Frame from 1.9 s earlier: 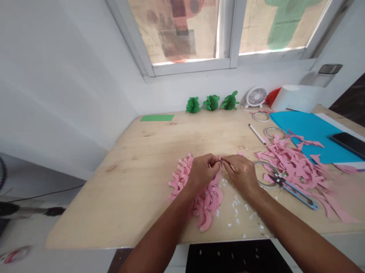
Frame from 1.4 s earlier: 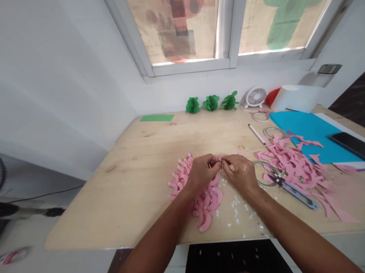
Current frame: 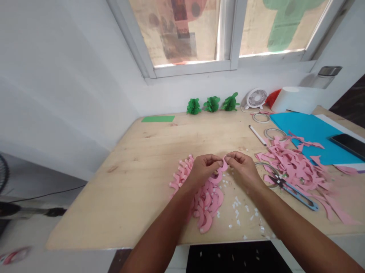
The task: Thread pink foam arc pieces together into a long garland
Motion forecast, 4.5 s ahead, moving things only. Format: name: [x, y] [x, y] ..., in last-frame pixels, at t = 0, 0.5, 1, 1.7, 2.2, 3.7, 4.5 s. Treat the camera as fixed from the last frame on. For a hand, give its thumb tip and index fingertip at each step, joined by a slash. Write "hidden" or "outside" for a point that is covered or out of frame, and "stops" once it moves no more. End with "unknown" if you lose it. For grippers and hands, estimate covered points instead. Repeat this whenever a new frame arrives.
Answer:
layered stack of pink foam arcs: [221, 170] [221, 169] [221, 165] [222, 163] [227, 159] [226, 163] [226, 165]
single pink foam arc piece: hidden hidden hidden hidden hidden [176, 197] [188, 180]
left hand: [224, 164]/[224, 165] [223, 166]/[224, 168] [222, 161]/[222, 161] [221, 161]/[221, 164] [221, 167]/[222, 164] [175, 205]/[177, 196] [193, 174]/[196, 173]

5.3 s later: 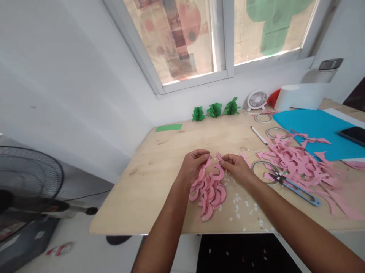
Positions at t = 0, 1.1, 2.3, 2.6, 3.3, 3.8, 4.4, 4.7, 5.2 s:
single pink foam arc piece: [204, 169] [212, 167] hidden hidden hidden hidden hidden hidden hidden
right hand: [218, 162]/[221, 165] [216, 162]/[221, 167] [216, 163]/[217, 157] stops

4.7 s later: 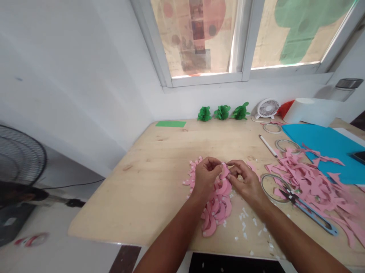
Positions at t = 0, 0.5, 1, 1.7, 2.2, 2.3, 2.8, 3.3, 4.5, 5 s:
layered stack of pink foam arcs: [225, 178] [224, 178] [224, 179] [222, 181] [232, 183] [234, 184] [239, 187] [240, 187] [233, 183] [232, 178]
left hand: [223, 167]/[220, 167] [224, 167]/[220, 166] [224, 167]/[221, 167] [226, 168]/[224, 163] [225, 167]/[228, 163] [225, 168]/[229, 162] [224, 170]/[228, 166] [224, 170]/[228, 167] [225, 168]/[228, 165] [225, 167]/[226, 161]
right hand: [228, 175]/[227, 165] [227, 176]/[227, 165] [228, 177]/[226, 167] [228, 181]/[227, 171] [232, 176]/[231, 164] [233, 176]/[231, 165] [235, 176]/[228, 168] [235, 177]/[227, 170] [232, 176]/[229, 166] [231, 171]/[232, 163]

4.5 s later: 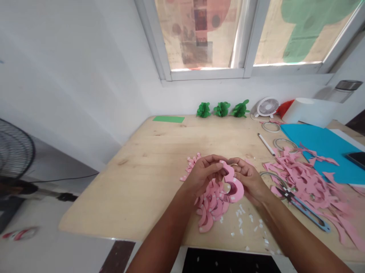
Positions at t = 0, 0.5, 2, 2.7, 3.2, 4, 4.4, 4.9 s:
layered stack of pink foam arcs: [232, 180] [231, 175] [233, 169] [233, 170] [233, 171] [228, 166] [227, 163] [234, 157]
left hand: [224, 165]/[227, 162] [225, 164]/[225, 158] [233, 172]/[231, 165] [232, 172]/[231, 166] [231, 173]/[230, 167] [225, 164]/[225, 167] [224, 162]/[224, 164] [230, 171]/[232, 165]
right hand: [231, 174]/[229, 163] [231, 168]/[231, 160] [235, 163]/[236, 157] [239, 160]/[235, 157] [234, 164]/[235, 157] [234, 165]/[232, 158] [228, 169]/[227, 171] [235, 163]/[235, 164]

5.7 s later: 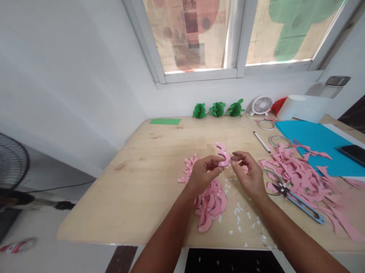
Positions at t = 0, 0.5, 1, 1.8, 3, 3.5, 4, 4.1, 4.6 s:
right hand: [232, 162]/[232, 155] [228, 167]/[224, 162] [228, 167]/[224, 163] [226, 169]/[225, 164] [228, 168]/[226, 169] [227, 169]/[223, 168] [227, 169]/[223, 168] [227, 169]/[223, 168] [233, 160]/[231, 159]

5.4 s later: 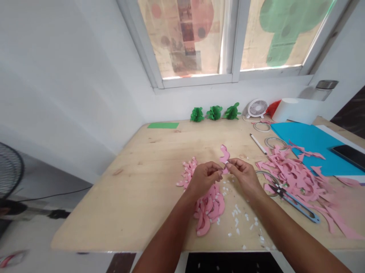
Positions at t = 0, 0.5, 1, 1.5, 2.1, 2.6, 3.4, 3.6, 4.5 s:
layered stack of pink foam arcs: [225, 159] [218, 167] [220, 171] [218, 174] [217, 177] [216, 173] [216, 173] [219, 176] [224, 181]
left hand: [224, 173]/[223, 172] [218, 166]/[217, 167] [218, 164]/[217, 161] [216, 165]/[216, 163] [217, 169]/[216, 165] [217, 166]/[214, 163] [214, 166]/[214, 158] [219, 170]/[219, 162] [220, 169]/[219, 164]
right hand: [226, 164]/[226, 165] [220, 171]/[218, 174] [220, 172]/[228, 179] [217, 177]/[226, 183] [215, 180]/[218, 185] [219, 177]/[218, 179] [219, 175]/[217, 176] [219, 174]/[221, 180] [221, 171]/[219, 173]

